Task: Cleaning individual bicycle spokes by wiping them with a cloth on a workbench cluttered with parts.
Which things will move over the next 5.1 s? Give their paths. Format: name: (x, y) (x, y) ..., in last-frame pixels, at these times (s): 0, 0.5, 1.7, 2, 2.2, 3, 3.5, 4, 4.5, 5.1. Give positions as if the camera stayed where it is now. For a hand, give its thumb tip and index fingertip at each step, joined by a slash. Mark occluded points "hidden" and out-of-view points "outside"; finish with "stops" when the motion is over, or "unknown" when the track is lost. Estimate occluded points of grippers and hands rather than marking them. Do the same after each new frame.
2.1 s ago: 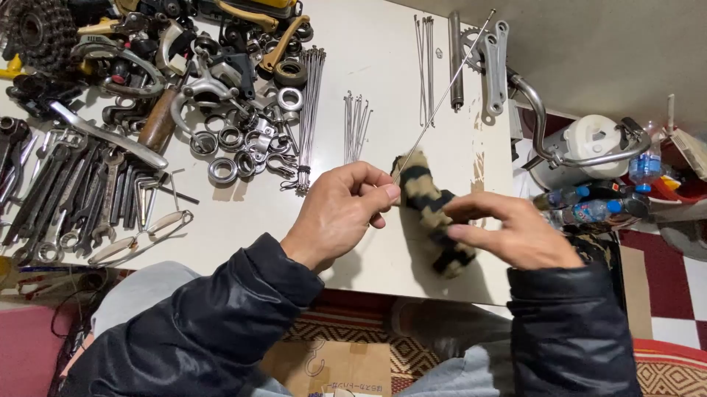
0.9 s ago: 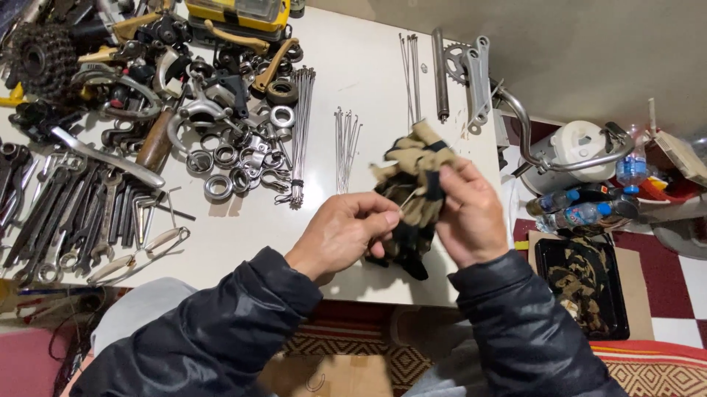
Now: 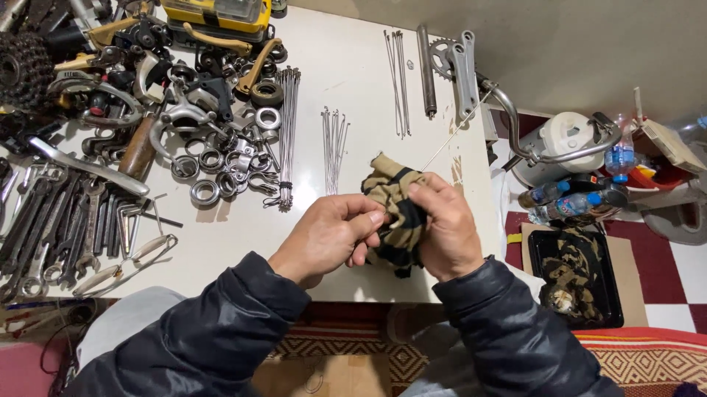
tan and black striped cloth: (398, 212) (464, 188) (463, 195) (463, 195) (460, 195) (431, 205) (457, 199) (468, 194) (458, 198) (434, 206)
thin silver bicycle spoke: (431, 162) (459, 182) (456, 195) (457, 194) (458, 194) (432, 196) (452, 202) (459, 189) (449, 186) (441, 182)
left hand: (379, 215)/(387, 218) (384, 243)/(389, 248) (390, 273)/(385, 266) (395, 269)/(394, 267) (396, 266)/(401, 271) (391, 257)/(399, 261) (394, 283)/(385, 275) (384, 247)/(397, 258) (381, 242)/(378, 246) (383, 243)/(386, 243)
right hand: (411, 188)/(403, 184) (501, 142)/(490, 130) (502, 145)/(490, 133) (501, 146)/(489, 132) (498, 147)/(488, 133) (448, 160)/(430, 150) (493, 147)/(494, 143) (517, 150)/(494, 122) (502, 155)/(476, 126) (460, 154)/(448, 147)

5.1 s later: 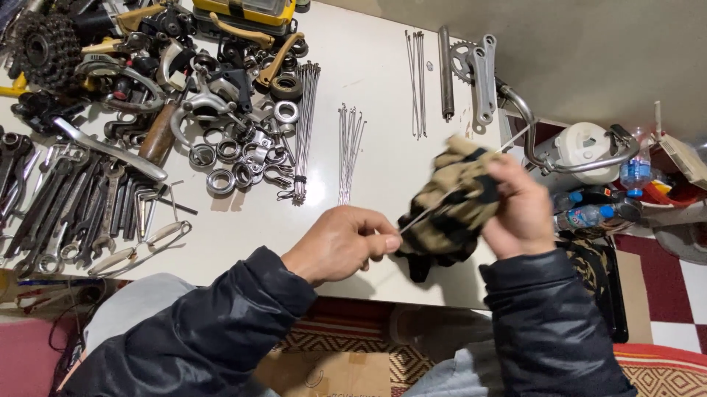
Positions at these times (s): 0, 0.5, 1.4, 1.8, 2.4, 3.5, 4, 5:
tan and black striped cloth: (451, 207) (475, 204) (475, 200) (425, 213) (478, 201) (463, 204) (439, 212) (421, 218)
thin silver bicycle spoke: (458, 184) (464, 189) (469, 191) (458, 164) (469, 198) (464, 188) (455, 178) (443, 176)
left hand: (396, 242)/(399, 242) (389, 233)/(373, 238) (393, 254)/(397, 258) (392, 228)/(389, 226) (404, 268)/(387, 261) (396, 252)/(390, 249) (402, 238)/(405, 247) (402, 248)/(388, 255)
right hand: (480, 157)/(468, 149) (527, 160)/(497, 135) (523, 149)/(505, 132) (443, 189)/(435, 183) (532, 155)/(502, 130) (497, 154)/(488, 149) (461, 164)/(459, 166) (435, 193)/(437, 193)

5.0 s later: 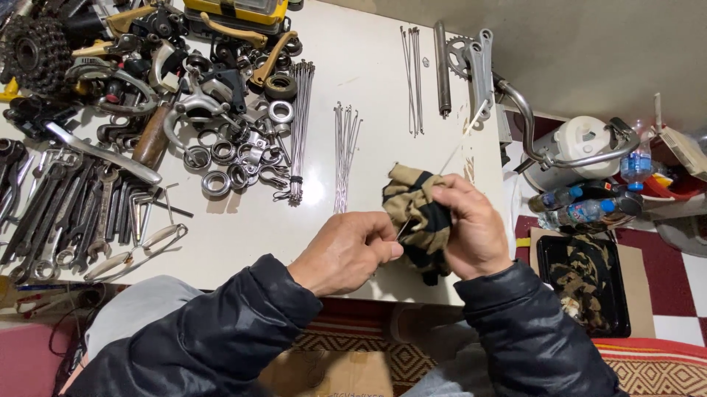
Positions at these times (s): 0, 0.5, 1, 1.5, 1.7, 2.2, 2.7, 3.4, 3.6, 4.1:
tan and black striped cloth: (419, 217) (480, 202) (415, 221) (472, 198) (473, 200) (422, 217) (473, 201) (479, 201) (483, 202) (456, 208)
thin silver bicycle spoke: (440, 174) (471, 209) (437, 180) (462, 200) (463, 195) (446, 168) (464, 194) (473, 198) (474, 198) (467, 183)
left hand: (399, 247)/(385, 255) (405, 279)/(405, 281) (401, 237)/(392, 231) (401, 262)/(405, 274) (395, 251)/(391, 257) (396, 248)/(387, 234) (396, 256)/(390, 250) (404, 258)/(408, 271) (403, 261)/(399, 260) (394, 226)/(407, 234)
right hand: (433, 191)/(434, 192) (525, 153)/(511, 139) (423, 189)/(418, 187) (525, 153)/(494, 125) (522, 157)/(488, 128) (429, 176)/(429, 185) (512, 147)/(510, 149) (535, 155)/(505, 125) (543, 156)/(514, 128) (497, 168)/(487, 159)

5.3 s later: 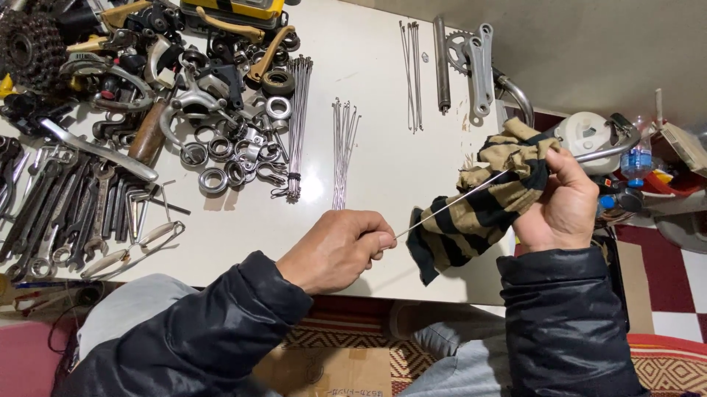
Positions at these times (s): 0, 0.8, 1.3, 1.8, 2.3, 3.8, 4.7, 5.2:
tan and black striped cloth: (485, 198) (450, 205) (442, 211) (475, 202) (412, 218) (446, 206) (436, 204) (411, 212)
thin silver bicycle spoke: (474, 191) (467, 176) (458, 175) (469, 189) (438, 174) (451, 189) (461, 152) (435, 147)
left hand: (390, 236)/(390, 251) (388, 223)/(388, 237) (390, 233)/(393, 240) (388, 236)/(392, 243) (387, 213)/(388, 223) (390, 248)/(396, 256) (388, 223)/(386, 224) (390, 215)/(392, 217)
right hand: (544, 152)/(521, 124) (489, 166)/(460, 138) (467, 158)/(467, 158) (527, 147)/(510, 134) (422, 192)/(423, 196) (485, 159)/(483, 161) (469, 170)/(464, 167) (409, 200)/(419, 181)

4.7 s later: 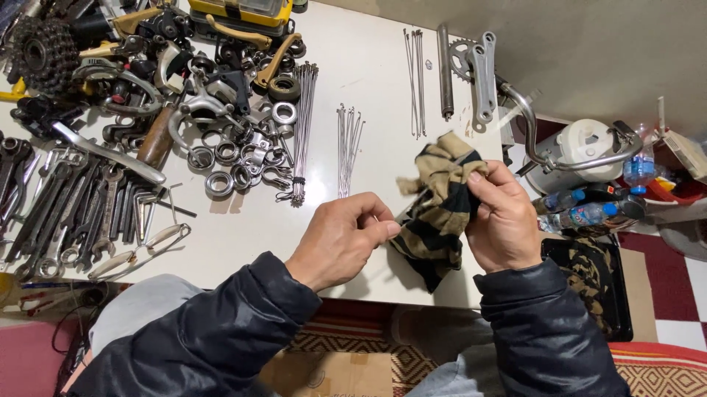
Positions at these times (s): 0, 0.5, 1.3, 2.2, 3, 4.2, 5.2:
tan and black striped cloth: (440, 208) (415, 216) (420, 212) (421, 213) (443, 205) (426, 213) (468, 189)
thin silver bicycle spoke: (464, 158) (438, 152) (439, 166) (442, 173) (460, 177) (442, 176) (461, 172)
left hand: (392, 227)/(390, 228) (394, 219)/(395, 221) (396, 225)/(400, 223) (393, 235)/(391, 233) (399, 241)/(394, 237) (401, 232)/(401, 233) (408, 237)/(409, 234)
right hand: (472, 176)/(468, 172) (412, 204)/(423, 185) (432, 183)/(427, 176) (437, 176)/(438, 165) (478, 159)/(481, 146) (445, 171)/(445, 154) (508, 134)/(512, 124)

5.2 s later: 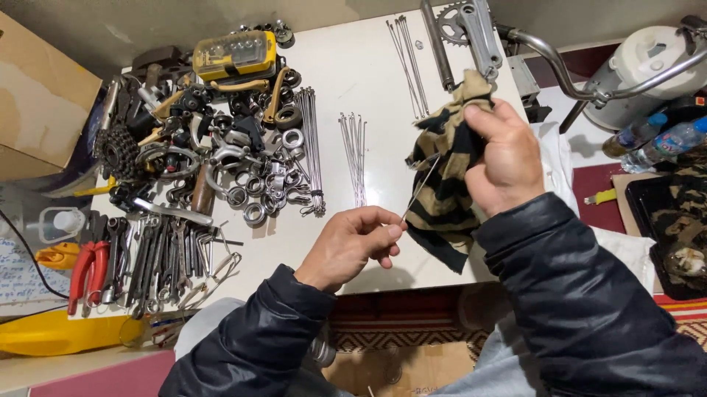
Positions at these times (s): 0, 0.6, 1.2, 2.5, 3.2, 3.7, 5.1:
tan and black striped cloth: (449, 171) (425, 185) (389, 187) (396, 205) (439, 191) (432, 189) (386, 205)
thin silver bicycle spoke: (440, 157) (414, 166) (398, 116) (440, 120) (440, 151) (434, 150) (416, 129)
left hand: (400, 229)/(404, 226) (383, 218)/(393, 221) (388, 213)/(387, 213) (369, 185)/(383, 177) (382, 216)/(385, 217) (379, 217)/(381, 212) (375, 200)/(382, 205)
right hand: (472, 108)/(475, 98) (436, 128)/(438, 113) (388, 171)/(388, 152) (395, 179)/(389, 153) (466, 122)/(462, 112) (454, 119)/(454, 113) (389, 174)/(383, 162)

